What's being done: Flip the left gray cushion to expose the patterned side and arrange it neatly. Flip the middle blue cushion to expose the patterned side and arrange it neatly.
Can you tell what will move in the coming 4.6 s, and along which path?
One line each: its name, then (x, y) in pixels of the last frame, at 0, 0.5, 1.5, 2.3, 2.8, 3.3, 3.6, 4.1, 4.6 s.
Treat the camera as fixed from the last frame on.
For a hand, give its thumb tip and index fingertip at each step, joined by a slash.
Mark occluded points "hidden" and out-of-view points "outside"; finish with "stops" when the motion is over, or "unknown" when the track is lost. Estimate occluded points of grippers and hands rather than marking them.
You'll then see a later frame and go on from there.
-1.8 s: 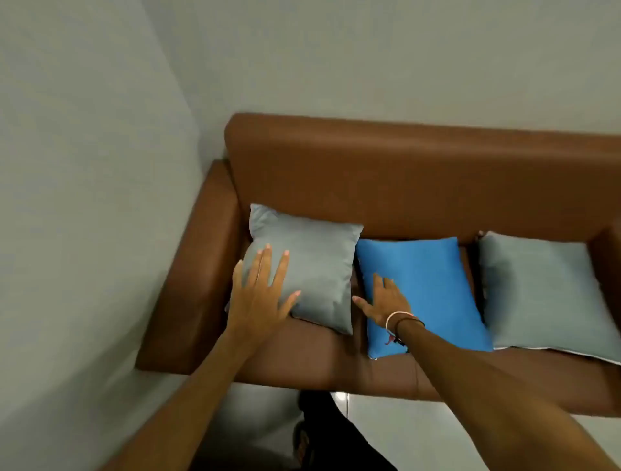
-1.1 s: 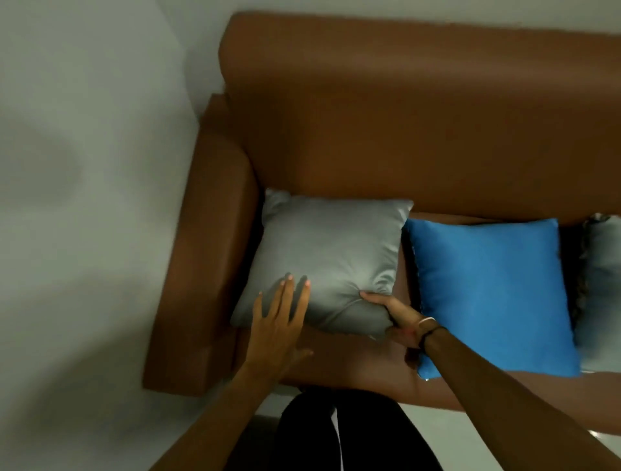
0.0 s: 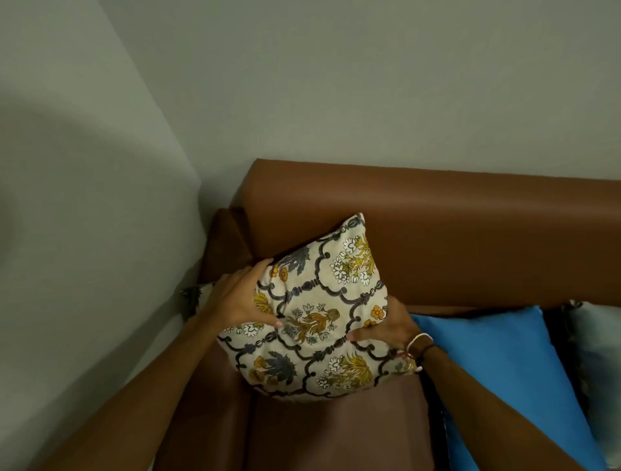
gray-backed floral cushion: (312, 316) (330, 290) (338, 299) stops
blue fan-patterned cushion: (509, 384) (509, 384) (509, 384) (522, 379) outside (527, 323) (522, 298) (506, 295) (511, 295)
left hand: (286, 329)/(270, 256) (307, 312)/(281, 255) (381, 406)/(321, 344) (554, 432)/(532, 418) outside/(618, 304) (560, 342)/(513, 297) (547, 310)/(504, 264) (510, 307)/(479, 268) outside/(595, 274)
right hand: (349, 343)/(356, 306) (367, 304)/(383, 255) (465, 378)/(484, 314) (575, 464)/(584, 428) outside (615, 319)/(594, 262) (610, 283)/(590, 244) (570, 273)/(567, 235) outside

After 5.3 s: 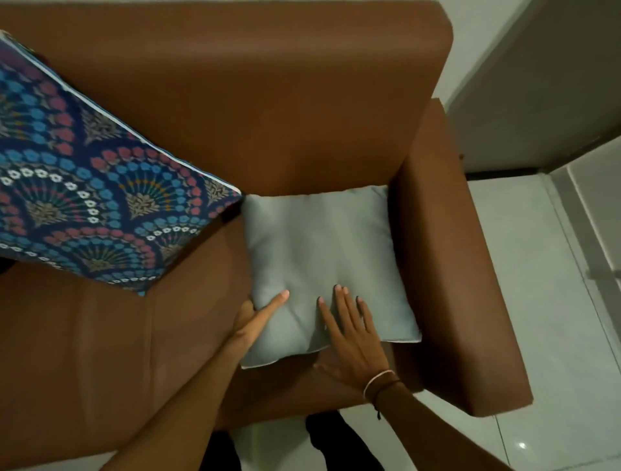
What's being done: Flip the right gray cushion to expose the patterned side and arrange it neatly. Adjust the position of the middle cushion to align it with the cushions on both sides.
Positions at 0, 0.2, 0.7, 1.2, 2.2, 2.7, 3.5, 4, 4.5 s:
blue fan-patterned cushion: (87, 185) (87, 185) (87, 185) (87, 185) (87, 185) (87, 185) (87, 185) (87, 185) (59, 196)
gray-backed floral cushion: (325, 272) (336, 277) (395, 258) (333, 220) (294, 184) (337, 127) (350, 137) (377, 120) (338, 148)
left hand: (287, 294)/(272, 287) (305, 288)/(297, 293) (295, 255)/(250, 211) (301, 219)/(277, 189) (271, 213)/(231, 144) (307, 168)/(263, 101) (316, 177)/(274, 112) (225, 208)/(196, 136) (142, 211)/(155, 153)
right hand: (313, 369)/(325, 301) (311, 339)/(339, 287) (452, 249)/(449, 213) (467, 210)/(469, 187) (326, 205)/(334, 150) (362, 131)/(374, 98) (374, 129)/(389, 110) (295, 187)/(276, 139) (279, 189)/(263, 156)

